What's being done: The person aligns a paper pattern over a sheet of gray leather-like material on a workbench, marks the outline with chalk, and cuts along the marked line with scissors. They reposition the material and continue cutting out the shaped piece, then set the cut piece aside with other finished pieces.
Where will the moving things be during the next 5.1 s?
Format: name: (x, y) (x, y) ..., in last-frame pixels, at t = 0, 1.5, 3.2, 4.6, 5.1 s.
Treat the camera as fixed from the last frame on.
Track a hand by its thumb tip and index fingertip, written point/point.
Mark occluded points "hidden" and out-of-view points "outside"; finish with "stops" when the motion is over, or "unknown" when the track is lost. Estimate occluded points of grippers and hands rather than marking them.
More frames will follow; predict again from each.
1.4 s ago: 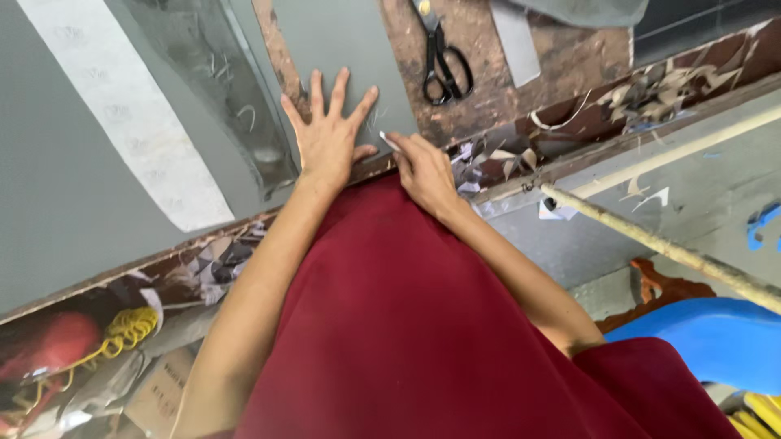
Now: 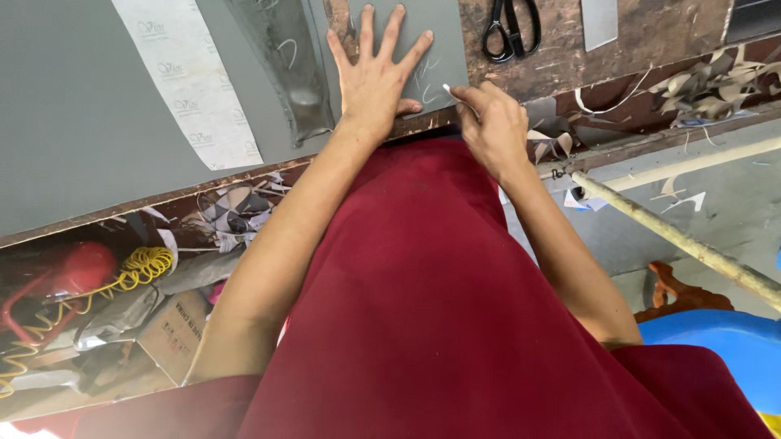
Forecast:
white chalk stick: (450, 91) (452, 39) outside hidden outside
gray cut leather piece with chalk letters: (412, 43) (408, 39) hidden outside outside
left hand: (416, 113)/(426, 27) (413, 111)/(385, 8) unknown
right hand: (461, 105)/(453, 91) (459, 56)/(459, 31) outside outside outside

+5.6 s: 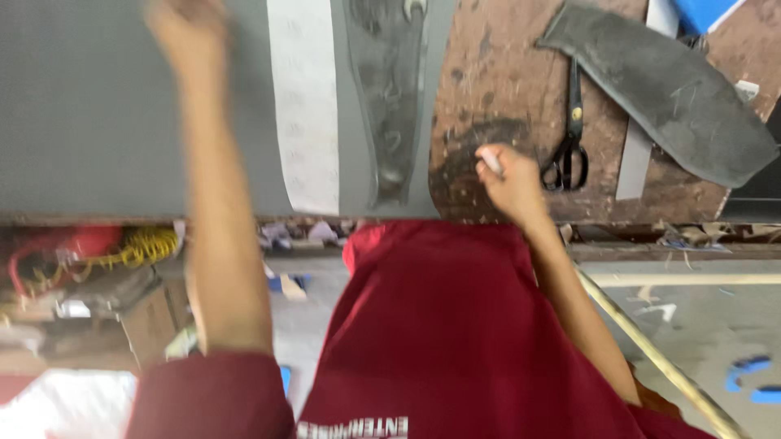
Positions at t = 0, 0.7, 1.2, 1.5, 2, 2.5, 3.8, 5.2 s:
white chalk stick: (491, 160) (429, 121) (430, 95) (427, 100) (430, 107) (427, 148) (409, 207) (498, 183)
steel ruler: (638, 146) (638, 146) (638, 146) (638, 146) (638, 146) (638, 146) hidden (462, 171)
dark worn leather pattern piece: (388, 85) (388, 85) (384, 40) (392, 36) (389, 40) (393, 65) (395, 123) (395, 123)
left hand: (237, 15)/outside (317, 54)/(309, 17) outside outside outside outside (380, 208)/(412, 151) (381, 205)/(400, 136)
right hand: (479, 163)/(481, 150) (422, 127)/(433, 104) (418, 98)/(434, 92) (417, 100)/(427, 103) (422, 101)/(429, 106) (413, 142)/(431, 139) (412, 214)/(409, 192) (468, 187)/(475, 168)

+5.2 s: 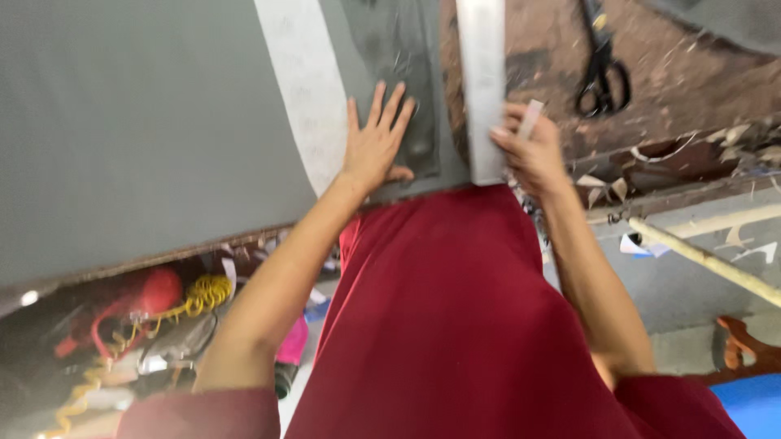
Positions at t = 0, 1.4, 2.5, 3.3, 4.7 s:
white chalk stick: (530, 119) (444, 160) (527, 72) (552, 80) hidden
black tailor's scissors: (600, 61) (600, 61) (600, 61) (608, 67) (496, 216)
steel ruler: (484, 79) (411, 128) stops
left hand: (407, 180)/(410, 100) (401, 187)/(390, 116) (370, 157)/(376, 123) (344, 155)/(345, 126) (402, 183)/(425, 173)
right hand: (496, 132)/(499, 109) (431, 177)/(430, 135) (536, 95)/(538, 80) (602, 91)/(632, 58) (494, 257)/(484, 246)

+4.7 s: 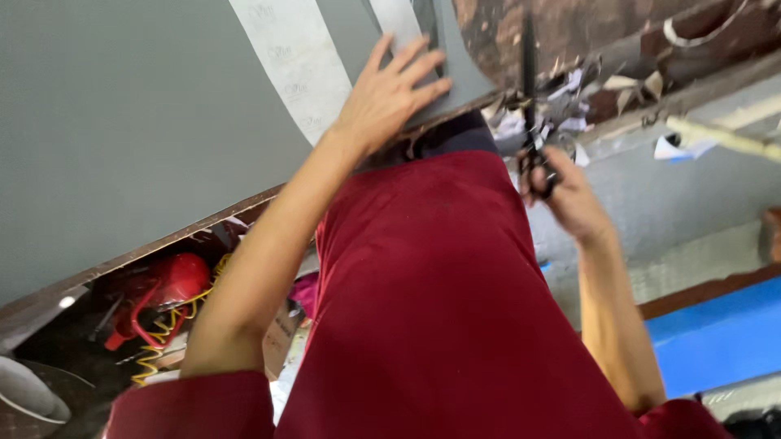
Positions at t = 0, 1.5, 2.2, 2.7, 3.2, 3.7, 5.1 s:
black tailor's scissors: (531, 122) (477, 180) (480, 153) (479, 131) (479, 116) (480, 98) (470, 15)
left hand: (414, 99)/(440, 82) (431, 113)/(453, 96) (437, 113)/(449, 71) (436, 112)/(453, 42) (435, 115)/(446, 43) (434, 114)/(448, 40) (434, 110)/(449, 35)
right hand: (537, 169)/(522, 159) (475, 223)/(467, 215) (476, 207)/(471, 191) (479, 193)/(474, 177) (483, 181)/(476, 166) (484, 161)/(478, 146) (480, 109)/(473, 96)

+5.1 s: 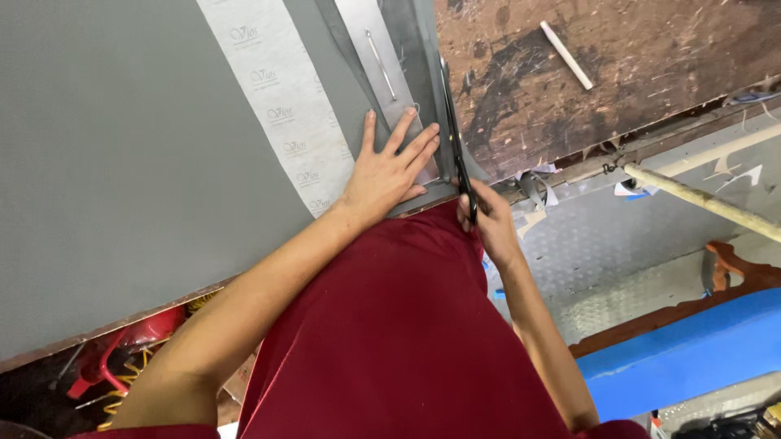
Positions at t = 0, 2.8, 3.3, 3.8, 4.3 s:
black tailor's scissors: (456, 146) (439, 21) outside outside outside
right hand: (461, 196)/(454, 181) (444, 81)/(438, 73) (442, 53)/(436, 48) (438, 25)/(433, 21) (433, 2)/outside

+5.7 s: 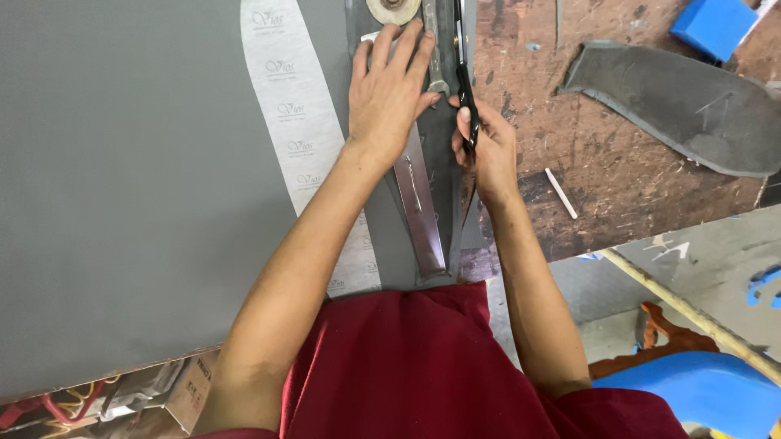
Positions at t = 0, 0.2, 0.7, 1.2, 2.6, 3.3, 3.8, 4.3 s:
black tailor's scissors: (463, 63) (462, 60) (518, 36) outside outside outside outside (550, 240)
left hand: (433, 99)/(426, 32) (430, 96)/(425, 32) (445, 34)/outside (447, 22)/outside (463, 19)/outside (463, 11)/outside outside unknown
right hand: (461, 111)/(452, 103) (461, 111)/(451, 104) (549, 83)/(530, 84) outside outside outside outside (638, 271)/(613, 258)

